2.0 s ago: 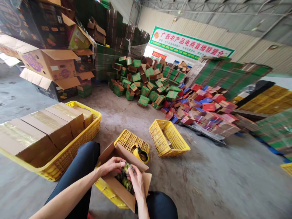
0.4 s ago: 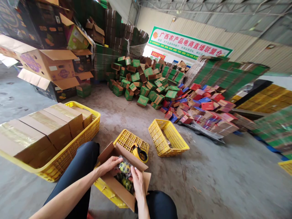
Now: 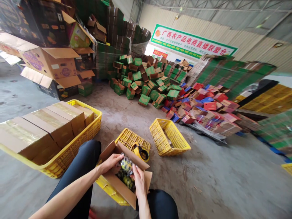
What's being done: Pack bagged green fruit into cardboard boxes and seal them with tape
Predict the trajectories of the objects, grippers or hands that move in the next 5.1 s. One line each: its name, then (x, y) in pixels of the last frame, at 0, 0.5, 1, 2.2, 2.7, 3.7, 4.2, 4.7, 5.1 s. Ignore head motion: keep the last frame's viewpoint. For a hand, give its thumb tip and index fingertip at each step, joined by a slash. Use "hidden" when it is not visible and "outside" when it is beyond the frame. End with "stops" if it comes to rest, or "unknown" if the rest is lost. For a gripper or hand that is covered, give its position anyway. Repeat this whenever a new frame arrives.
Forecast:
left hand: (124, 154)/(125, 162) (125, 163)/(127, 151) (125, 164)/(127, 155) (126, 161)/(128, 160) (124, 159)/(127, 158) (123, 153)/(125, 155) (124, 155)/(127, 156) (125, 158)/(128, 161) (125, 158)/(128, 161)

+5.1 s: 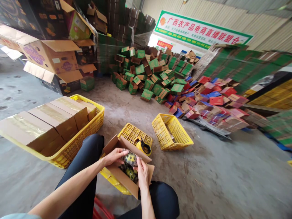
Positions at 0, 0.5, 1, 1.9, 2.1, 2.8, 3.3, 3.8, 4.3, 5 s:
left hand: (128, 153)/(131, 155) (128, 152)/(127, 158) (127, 151)/(127, 157) (127, 160)/(131, 150) (127, 158)/(131, 150) (127, 150)/(128, 150) (128, 151)/(126, 156) (128, 151)/(127, 155) (128, 152)/(126, 155) (127, 150)/(125, 154)
right hand: (138, 157)/(136, 156) (136, 158)/(134, 157) (133, 161)/(138, 151) (135, 158)/(134, 155) (135, 158)/(134, 155) (137, 159)/(136, 152) (138, 158)/(137, 156) (140, 158)/(138, 157) (139, 158)/(137, 157) (129, 164)/(134, 152)

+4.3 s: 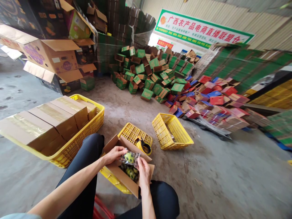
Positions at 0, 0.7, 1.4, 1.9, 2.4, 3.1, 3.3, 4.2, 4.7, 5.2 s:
left hand: (128, 151)/(126, 154) (127, 149)/(125, 154) (128, 159)/(132, 152) (128, 151)/(129, 155) (128, 155)/(130, 154) (128, 156)/(130, 154) (128, 156)/(130, 153) (128, 159)/(129, 150) (128, 155)/(129, 149) (127, 153)/(127, 153)
right hand: (139, 157)/(137, 156) (130, 164)/(134, 152) (138, 157)/(135, 156) (134, 158)/(130, 161) (134, 159)/(133, 159) (134, 159)/(135, 154) (134, 159)/(135, 153) (136, 158)/(136, 153) (134, 159)/(136, 155) (135, 159)/(135, 155)

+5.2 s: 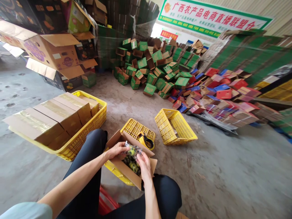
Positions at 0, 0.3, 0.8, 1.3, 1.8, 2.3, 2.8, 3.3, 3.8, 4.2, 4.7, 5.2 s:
clear plastic bag of green fruit: (133, 151) (132, 156) (133, 156) (131, 156) (130, 157) (131, 157) (131, 157) (129, 157) (128, 157) (127, 157) (127, 158) (125, 158)
left hand: (130, 149)/(130, 148) (121, 150)/(125, 148) (125, 159)/(129, 158) (126, 163)/(121, 164) (125, 161)/(124, 162) unknown
right hand: (138, 154)/(138, 150) (142, 152)/(140, 151) (142, 153)/(140, 153) (139, 154)/(137, 154) (135, 155)/(134, 156) (134, 162)/(134, 154) (140, 154)/(137, 153) (134, 167)/(135, 153) (134, 166)/(133, 155) (134, 163)/(132, 158) (133, 152)/(131, 148) (136, 163)/(137, 156)

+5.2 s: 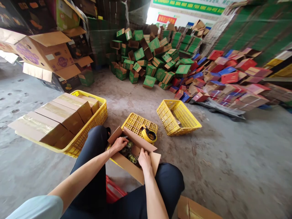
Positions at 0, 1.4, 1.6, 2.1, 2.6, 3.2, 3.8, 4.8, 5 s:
right hand: (140, 155)/(141, 149) (141, 145)/(139, 145) (138, 149)/(137, 147) (138, 152)/(137, 147) (140, 150)/(139, 145) (141, 157)/(136, 153) (134, 154)/(129, 151) (135, 153)/(134, 146) (134, 155)/(132, 148)

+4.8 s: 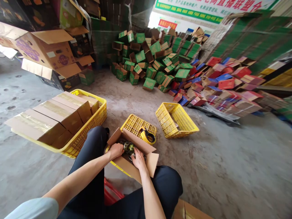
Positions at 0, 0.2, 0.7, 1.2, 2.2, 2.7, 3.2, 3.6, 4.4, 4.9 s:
left hand: (123, 150)/(121, 150) (123, 149)/(124, 147) (122, 148)/(122, 144) (122, 148)/(121, 144) (123, 150)/(123, 150) (123, 151)/(124, 150) (121, 147)/(125, 143) (120, 147)/(126, 140) (119, 149)/(121, 147) (120, 148)/(118, 149)
right hand: (134, 155)/(133, 147) (133, 156)/(130, 150) (137, 159)/(134, 154) (136, 160)/(133, 156) (130, 156)/(129, 149) (128, 158)/(126, 151) (131, 155)/(128, 150) (128, 154)/(126, 149) (127, 156)/(125, 151) (131, 155)/(129, 150)

